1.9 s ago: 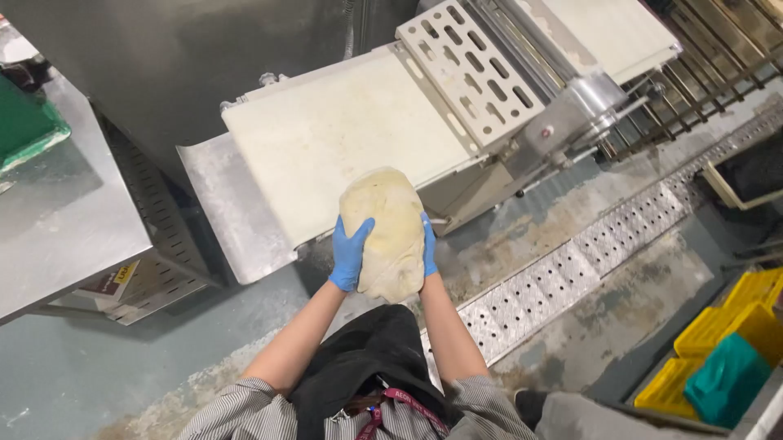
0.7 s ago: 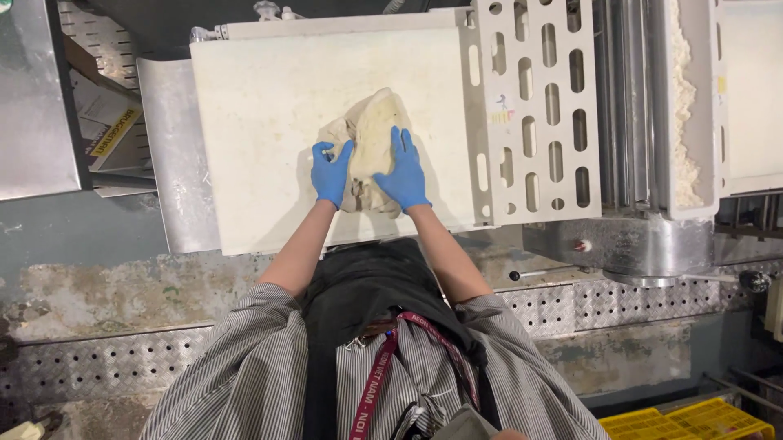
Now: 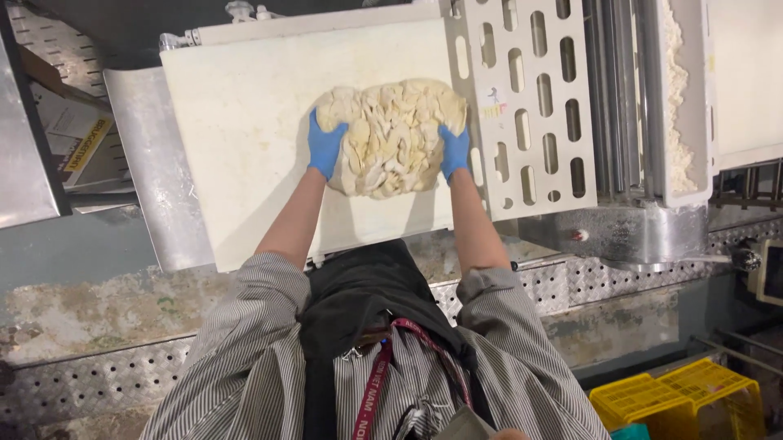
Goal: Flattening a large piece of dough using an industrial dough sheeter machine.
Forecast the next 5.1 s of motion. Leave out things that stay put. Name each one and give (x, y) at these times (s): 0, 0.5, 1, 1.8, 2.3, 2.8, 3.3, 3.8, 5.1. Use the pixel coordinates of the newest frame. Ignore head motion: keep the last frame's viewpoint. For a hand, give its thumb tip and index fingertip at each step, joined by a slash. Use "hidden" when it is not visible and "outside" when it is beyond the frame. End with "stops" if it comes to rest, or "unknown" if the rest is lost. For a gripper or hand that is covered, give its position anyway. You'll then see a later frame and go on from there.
thickness lever with large black knob: (746, 258) (746, 258) (746, 258) (746, 258) (768, 263) (581, 270) (551, 268) (572, 271) (567, 266)
left hand: (347, 127)/(323, 108) (345, 160)/(327, 151) (437, 191)/(433, 185) (748, 306)/(762, 299) outside (613, 257)/(607, 271) (565, 270)/(560, 261) (577, 259)/(572, 247) (568, 257)/(568, 253)
right hand: (441, 128)/(450, 115) (443, 158)/(447, 158) (505, 266)/(499, 274) (595, 420)/(585, 411) (678, 373)/(678, 365) (726, 183)/(731, 171) (715, 172)/(717, 161) (668, 245)/(657, 233) (660, 260)/(658, 240)

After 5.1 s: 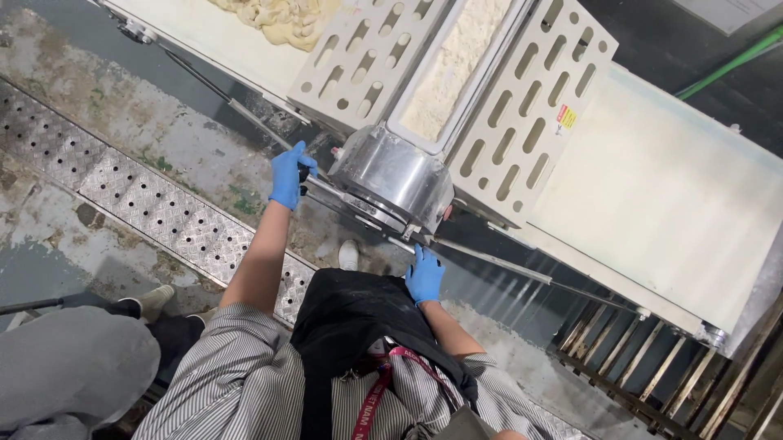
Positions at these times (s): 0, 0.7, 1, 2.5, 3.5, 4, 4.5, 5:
thickness lever with large black knob: (301, 175) (300, 174) (300, 174) (300, 174) (315, 178) (326, 183) stops
metal control bar with small black ball ends: (362, 221) (363, 221) (365, 222) (363, 223) (375, 230) stops
left hand: (292, 144)/(305, 154) (317, 82)/(296, 78) (314, 75)/(287, 82) (312, 80)/(291, 89) (316, 154)/(303, 180) (338, 159)/(325, 187) (327, 154)/(323, 185) (324, 152)/(324, 186)
right hand: (408, 266)/(417, 243) (403, 276)/(424, 246) (402, 273)/(424, 242) (403, 266)/(424, 237) (414, 261)/(425, 263) stops

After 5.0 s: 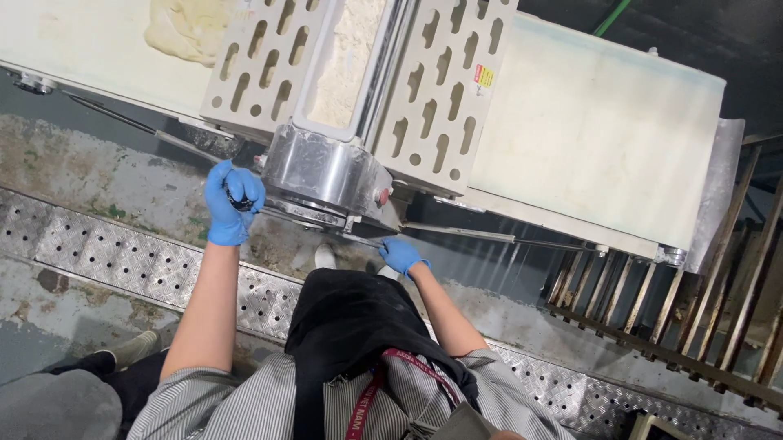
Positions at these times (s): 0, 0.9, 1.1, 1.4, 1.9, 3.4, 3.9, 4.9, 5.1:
thickness lever with large black knob: (240, 196) (297, 220) (300, 220) (301, 221) (302, 224) (341, 232) (342, 232) (352, 231) (353, 229)
left hand: (224, 162)/(233, 195) (329, 221)/(345, 200) (331, 227)/(352, 208) (330, 227)/(351, 205) (326, 228)/(347, 207) (342, 223)/(353, 217) (352, 226)/(358, 208) (342, 222)/(348, 214) (339, 220)/(345, 212)
right hand: (379, 249)/(384, 247) (367, 260)/(378, 232) (367, 257)/(379, 231) (365, 255)/(377, 229) (365, 257)/(376, 231) (455, 171)/(474, 165) (403, 184)/(432, 160) (375, 250)/(385, 250) (374, 249)/(383, 250)

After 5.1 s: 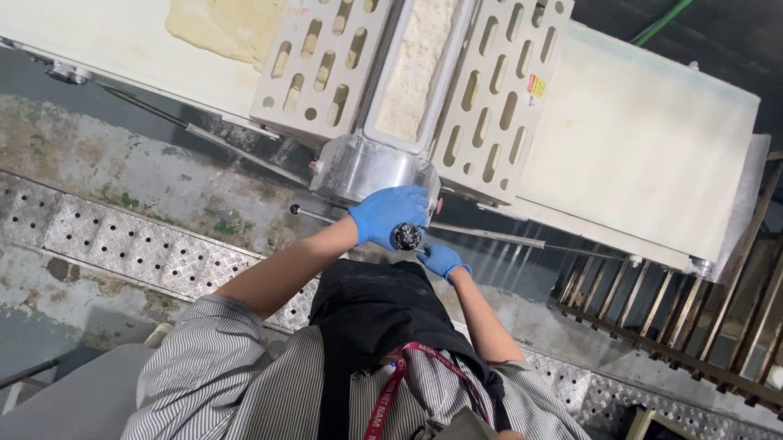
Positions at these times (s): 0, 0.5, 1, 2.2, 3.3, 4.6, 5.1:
thickness lever with large black knob: (406, 237) (404, 236) (410, 241) (419, 245) (420, 244) (425, 245) (425, 247)
metal control bar with small black ball ends: (365, 231) (364, 233) (351, 230) (367, 232) (384, 237) (389, 243) (395, 247)
left hand: (412, 235)/(417, 226) (414, 237)/(413, 229) (414, 240)/(411, 228) (428, 241)/(434, 233) (443, 231)/(441, 230) (445, 240)/(429, 234) (432, 248)/(438, 240)
right hand: (416, 254)/(423, 255) (417, 255)/(422, 253) (402, 267)/(413, 244) (420, 258)/(421, 242) (424, 277)/(422, 243) (422, 259)/(421, 251) (544, 208)/(551, 207)

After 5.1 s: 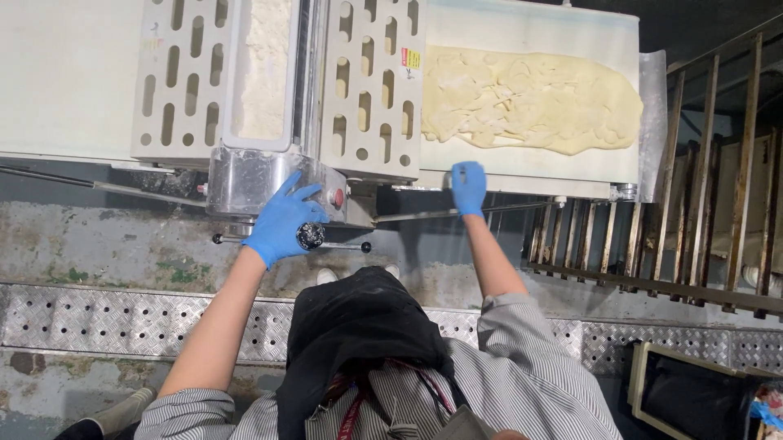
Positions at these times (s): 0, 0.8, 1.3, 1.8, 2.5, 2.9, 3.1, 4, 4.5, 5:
thickness lever with large black knob: (311, 236) (312, 235) (314, 235) (316, 234) (319, 234) (322, 233) (324, 233) (327, 219) (307, 235) (307, 235)
metal control bar with small black ball ends: (291, 243) (291, 243) (275, 249) (275, 251) (274, 249) (273, 249) (272, 248) (283, 245) stops
left hand: (317, 235)/(324, 226) (314, 231)/(318, 230) (311, 231)/(310, 232) (311, 234)/(305, 232) (309, 231)/(309, 221) (307, 231)/(304, 225) (304, 230)/(300, 225) (345, 244)/(348, 213) (499, 169)/(497, 167) (466, 137)/(450, 113)
right hand: (449, 168)/(456, 166) (411, 191)/(428, 168) (343, 250)/(341, 243) (343, 254)/(341, 244) (342, 250)/(343, 245) (338, 249)/(343, 247) (339, 259)/(343, 243) (469, 310)/(465, 312) (565, 267)/(557, 278) (626, 213)/(626, 207)

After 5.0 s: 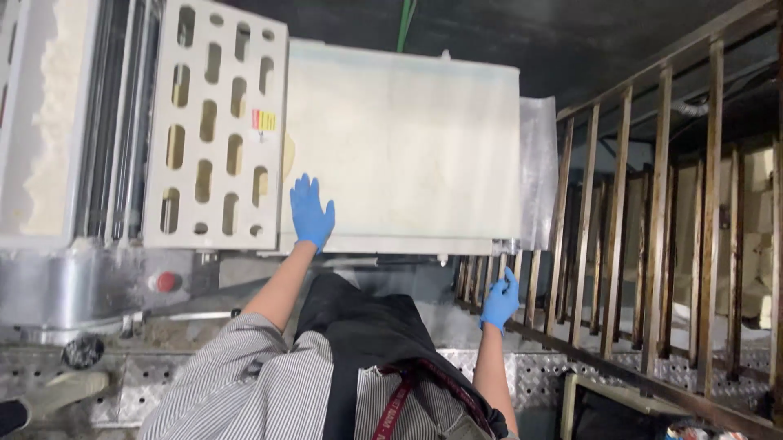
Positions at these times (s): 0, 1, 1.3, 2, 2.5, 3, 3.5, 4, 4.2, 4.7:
large piece of pale dough: (239, 153) (345, 151) (366, 155) (375, 154) (406, 156) (414, 154) (419, 148) (423, 144) (423, 144) (414, 145)
metal control bar with small black ball ends: (141, 319) (141, 319) (141, 319) (161, 312) (150, 311) stops
left hand: (332, 201)/(312, 177) (298, 275)/(299, 282) (253, 311)/(263, 317) (235, 270)/(239, 277) (314, 245)/(314, 248) (491, 205)/(497, 193) (520, 159)/(517, 159) (478, 215)/(483, 202) (424, 185)/(426, 181) (284, 185)/(285, 187)
right hand: (503, 275)/(505, 268) (444, 163)/(455, 159) (462, 159)/(474, 154) (464, 157)/(469, 147) (524, 192)/(531, 179) (500, 220)/(513, 217) (480, 189)/(482, 187) (522, 223)/(519, 218) (510, 183)/(519, 172) (426, 162)/(441, 133)

